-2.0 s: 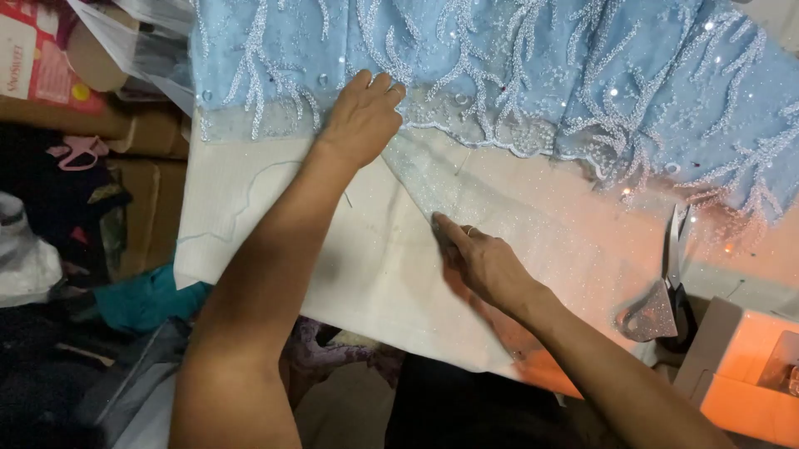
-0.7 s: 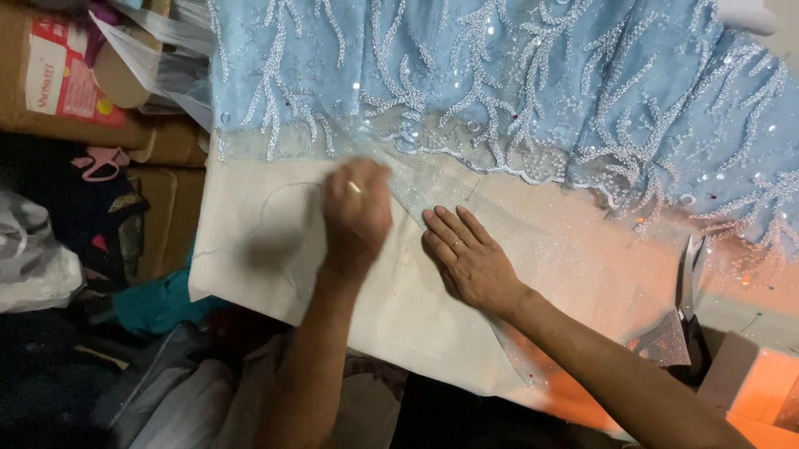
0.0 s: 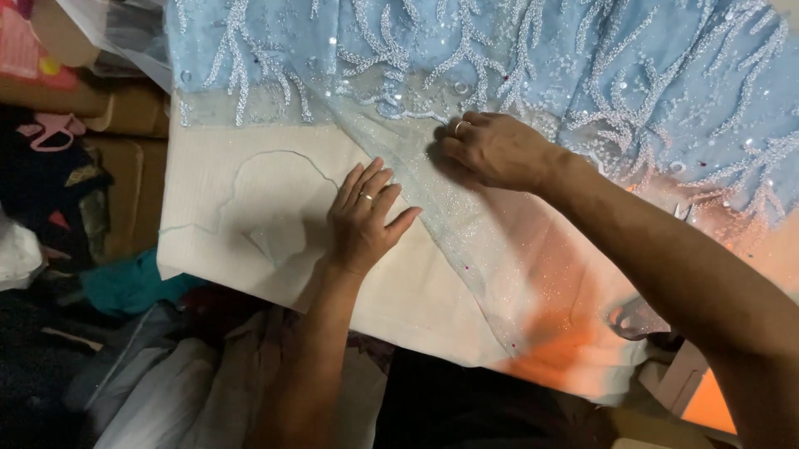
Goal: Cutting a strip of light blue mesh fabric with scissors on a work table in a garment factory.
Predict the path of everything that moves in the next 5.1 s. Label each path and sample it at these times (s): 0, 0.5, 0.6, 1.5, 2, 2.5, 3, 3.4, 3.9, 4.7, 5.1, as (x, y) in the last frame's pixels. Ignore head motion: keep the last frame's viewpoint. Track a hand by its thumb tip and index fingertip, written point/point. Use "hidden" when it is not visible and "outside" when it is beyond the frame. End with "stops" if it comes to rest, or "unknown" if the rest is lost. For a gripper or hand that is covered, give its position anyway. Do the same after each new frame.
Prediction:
light blue glitter mesh fabric: (524, 237) (524, 237) (524, 237) (522, 242) (531, 249) (543, 253) (545, 256) (544, 254) stops
left hand: (421, 206)/(398, 187) (421, 207)/(397, 189) (420, 206)/(398, 188) (411, 203)/(395, 188) (383, 174)/(351, 157) (390, 170)/(382, 167) (394, 167)/(374, 170) (395, 168)/(381, 167) (354, 124)/(355, 117) (338, 109)/(339, 108) (326, 99)/(324, 98)
right hand: (441, 162)/(446, 156) (488, 159)/(487, 148) (470, 178)/(466, 170) (417, 189)/(413, 183) (423, 199)/(416, 191) (422, 201)/(418, 197) (415, 205)/(413, 203) (407, 199)/(413, 198) (408, 200)/(415, 196) (404, 204)/(413, 188) (406, 204)/(413, 184)

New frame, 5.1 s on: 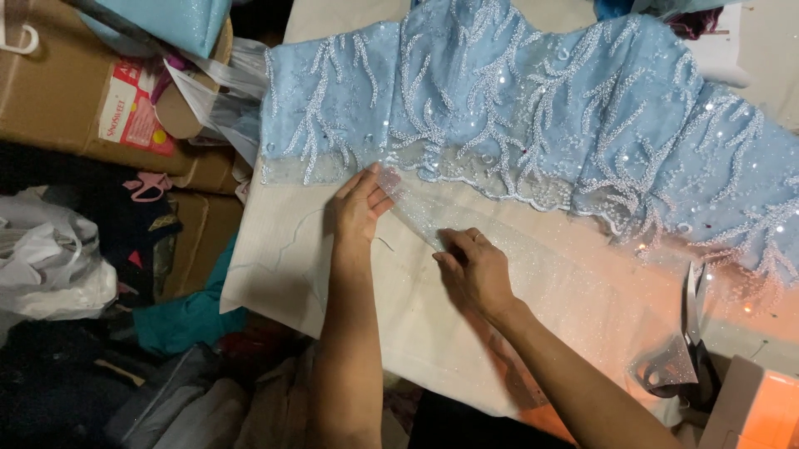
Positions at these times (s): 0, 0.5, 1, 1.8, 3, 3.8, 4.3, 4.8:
light blue glitter mesh fabric: (556, 293) (555, 293) (556, 297) (493, 274) (502, 280) (528, 285) (513, 299) (546, 296)
left hand: (376, 165)/(373, 165) (379, 163)/(366, 166) (376, 163)/(356, 170) (385, 153)/(372, 144) (390, 170)/(381, 169) stops
right hand: (438, 252)/(444, 236) (437, 254)/(444, 236) (435, 253)/(439, 237) (392, 180)/(393, 159) (392, 167)/(385, 149) (449, 242)/(450, 220) (745, 306)/(767, 308) (737, 223)/(744, 216)

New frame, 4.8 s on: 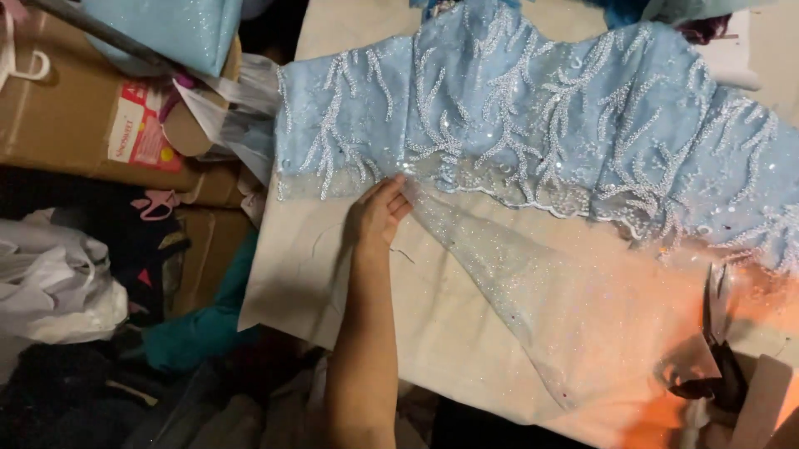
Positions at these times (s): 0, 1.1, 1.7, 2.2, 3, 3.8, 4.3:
light blue glitter mesh fabric: (568, 299) (567, 285) (566, 288) (568, 287) (568, 285) (567, 285) (572, 280)
left hand: (401, 171)/(392, 176) (399, 164)/(389, 169) (397, 166)/(389, 172) (388, 157)/(390, 165) (378, 151)/(381, 144) (374, 142)/(368, 140) (372, 136)/(364, 141)
right hand: (758, 219)/(764, 211) (417, 197)/(415, 196) (404, 195)/(404, 194) (405, 191)/(417, 190) (405, 194)/(419, 192) (401, 199)/(412, 189) (406, 221)/(396, 204)

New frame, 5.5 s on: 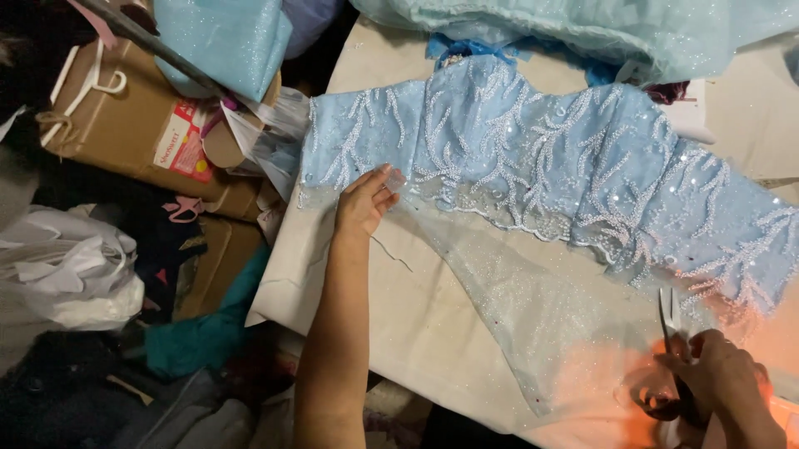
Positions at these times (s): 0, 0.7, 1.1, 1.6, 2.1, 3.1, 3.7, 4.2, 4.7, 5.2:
black-handled scissors: (675, 353) (667, 358) (684, 362) (655, 373) (545, 219) (523, 222) (604, 261) outside outside (570, 401)
left hand: (391, 170)/(389, 167) (390, 167)/(396, 169) (402, 167)/(411, 168) (418, 172)/(426, 171) (448, 191)/(453, 191) (458, 200)/(464, 201) (285, 178)/(260, 183) (481, 372)/(479, 369) (508, 328)/(500, 321) (499, 318)/(486, 319)
right hand: (663, 356)/(699, 355) (665, 407)/(678, 372) (685, 384)/(700, 343) (677, 387)/(647, 364) (571, 268)/(545, 230) (552, 266)/(525, 237) (592, 301)/(595, 296) outside outside (550, 435)/outside

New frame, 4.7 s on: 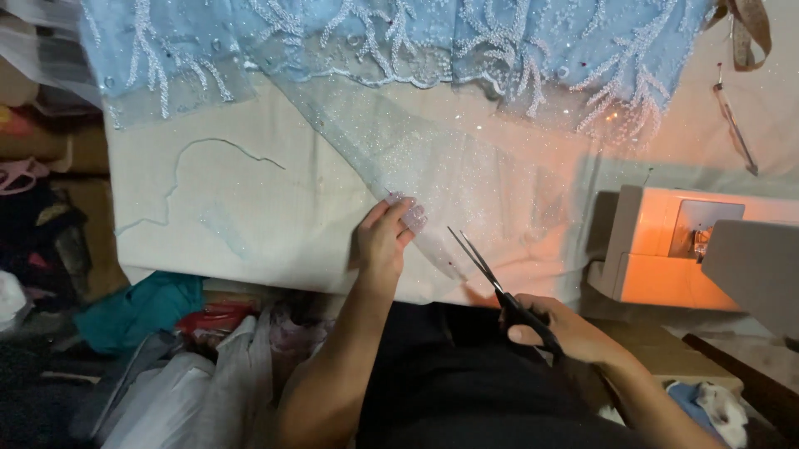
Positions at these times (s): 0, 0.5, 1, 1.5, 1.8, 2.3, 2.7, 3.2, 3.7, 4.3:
black-handled scissors: (502, 294) (457, 265) (428, 243) (428, 243) (429, 246) (417, 232) (411, 221) (400, 222) (389, 215) (385, 211)
light blue glitter mesh fabric: (456, 181) (449, 175) (447, 171) (447, 178) (449, 177) (443, 174) (444, 175) (440, 179) (433, 180) (433, 174)
left hand: (406, 199)/(400, 194) (391, 191)/(386, 197) (390, 199)/(389, 203) (388, 202)/(390, 200) (369, 177)/(370, 177) (368, 178)/(372, 177) (372, 177)/(370, 181) (336, 152)/(341, 152) (336, 160)/(342, 159) (308, 129)/(316, 130)
right hand: (506, 327)/(514, 329) (454, 292)/(470, 306) (421, 278)/(444, 280) (426, 277)/(440, 281) (428, 281)/(447, 284) (412, 265)/(434, 270) (399, 256)/(426, 260) (400, 257)/(418, 261) (384, 249)/(402, 254) (381, 249)/(409, 251)

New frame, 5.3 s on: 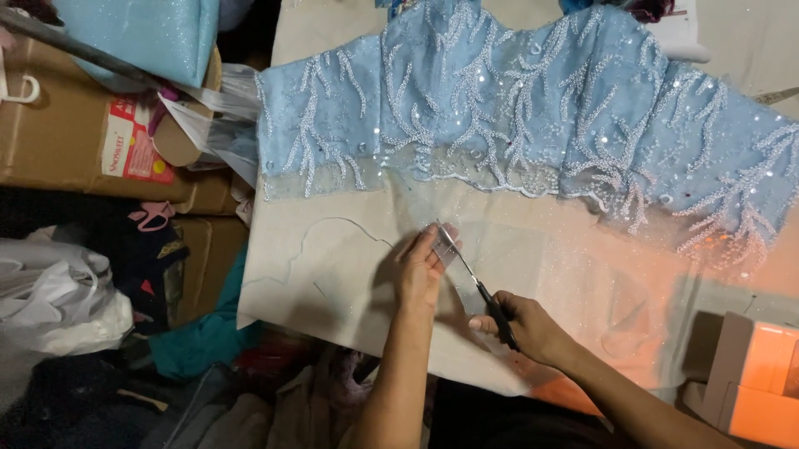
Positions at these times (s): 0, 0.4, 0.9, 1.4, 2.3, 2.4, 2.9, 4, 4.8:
black-handled scissors: (479, 286) (482, 288) (479, 282) (473, 273) (477, 275) (476, 276) (471, 272) (471, 264) (585, 254)
left hand: (434, 227)/(436, 225) (410, 208)/(412, 200) (418, 213)/(416, 205) (419, 219)/(415, 210) (403, 195)/(409, 182) (401, 193)/(405, 181) (413, 208)/(417, 196) (433, 223)/(440, 214) (307, 188)/(310, 183)
right hand: (472, 322)/(495, 326) (480, 329)/(511, 330) (469, 323)/(495, 316) (467, 316)/(492, 313) (473, 320)/(499, 316) (474, 322)/(499, 317) (466, 318)/(489, 314) (464, 312)/(492, 304) (585, 288)/(590, 274)

